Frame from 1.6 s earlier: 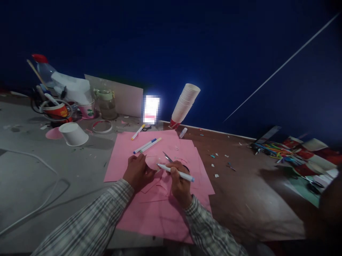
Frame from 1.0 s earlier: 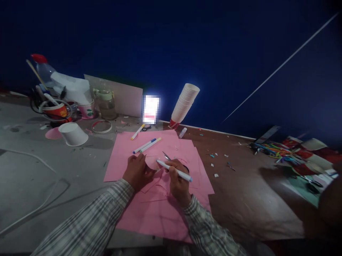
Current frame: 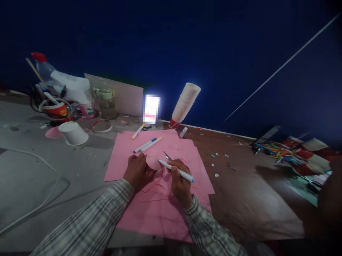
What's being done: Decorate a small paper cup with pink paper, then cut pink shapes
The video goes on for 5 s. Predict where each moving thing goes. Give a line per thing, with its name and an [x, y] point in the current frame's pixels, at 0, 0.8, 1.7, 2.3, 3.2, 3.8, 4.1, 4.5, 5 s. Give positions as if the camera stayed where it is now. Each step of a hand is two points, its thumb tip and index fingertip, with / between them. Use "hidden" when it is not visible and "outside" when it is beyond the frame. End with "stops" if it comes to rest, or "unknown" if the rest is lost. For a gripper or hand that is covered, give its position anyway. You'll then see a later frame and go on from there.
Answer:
right hand: [173, 166]/[165, 165] [174, 165]/[166, 165] [173, 166]/[165, 165] [173, 166]/[166, 166] [176, 163]/[168, 164] [175, 163]/[168, 163] [174, 163]/[167, 164] [179, 163]/[170, 164] [176, 163]/[168, 164]

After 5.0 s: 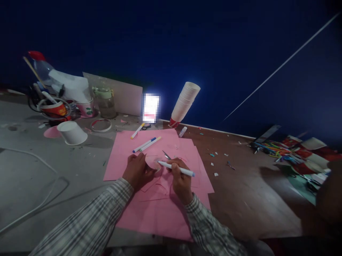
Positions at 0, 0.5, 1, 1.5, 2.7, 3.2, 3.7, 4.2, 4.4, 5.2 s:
white marker with light blue end: [176, 169] [178, 168] [180, 173] [175, 174] [175, 173] [176, 175] [176, 174] [183, 170] [180, 171] [180, 171]
right hand: [175, 162]/[167, 163] [176, 161]/[168, 163] [177, 168]/[168, 170] [172, 168]/[164, 170] [172, 168]/[165, 171] [172, 168]/[165, 171] [173, 168]/[166, 171] [179, 162]/[172, 166] [178, 163]/[171, 168] [177, 164]/[170, 169]

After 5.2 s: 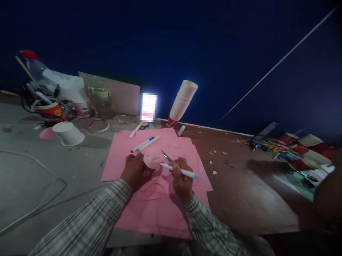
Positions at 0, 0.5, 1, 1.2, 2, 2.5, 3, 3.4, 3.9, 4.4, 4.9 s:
white marker with light blue end: [178, 170] [180, 168] [184, 159] [181, 157] [174, 160] [173, 164] [175, 178] [174, 181] stops
left hand: [153, 166]/[150, 164] [153, 166]/[149, 164] [150, 167]/[149, 161] [150, 169]/[149, 166] [150, 165]/[150, 159] [153, 167]/[148, 156] [152, 168]/[150, 160] stops
right hand: [175, 163]/[168, 168] [177, 162]/[169, 166] [184, 154]/[177, 149] [176, 153]/[174, 146] [164, 162]/[168, 149] [169, 161]/[168, 154] [169, 173]/[160, 174] [166, 176]/[156, 176] [167, 175]/[157, 175] stops

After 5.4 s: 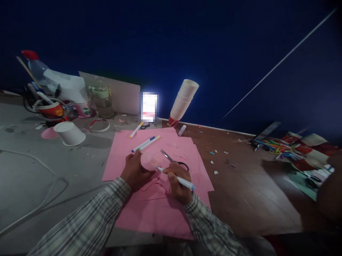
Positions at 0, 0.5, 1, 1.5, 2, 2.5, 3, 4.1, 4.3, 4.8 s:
white marker with light blue end: [177, 178] [174, 179] [179, 175] [177, 174] [178, 174] [177, 176] [177, 175] [176, 173] stops
right hand: [170, 173]/[161, 174] [169, 173]/[160, 174] [174, 169]/[165, 170] [172, 168]/[164, 170] [173, 168]/[164, 170] [172, 168]/[164, 170] [173, 168]/[164, 170] [172, 166]/[165, 165] [169, 167]/[163, 167] [169, 165]/[163, 168]

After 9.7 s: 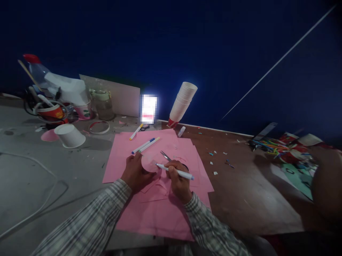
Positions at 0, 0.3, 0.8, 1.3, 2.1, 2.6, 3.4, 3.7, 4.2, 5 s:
right hand: [170, 166]/[164, 168] [170, 166]/[163, 168] [172, 163]/[166, 164] [171, 164]/[165, 166] [172, 163]/[166, 165] [174, 162]/[167, 165] stops

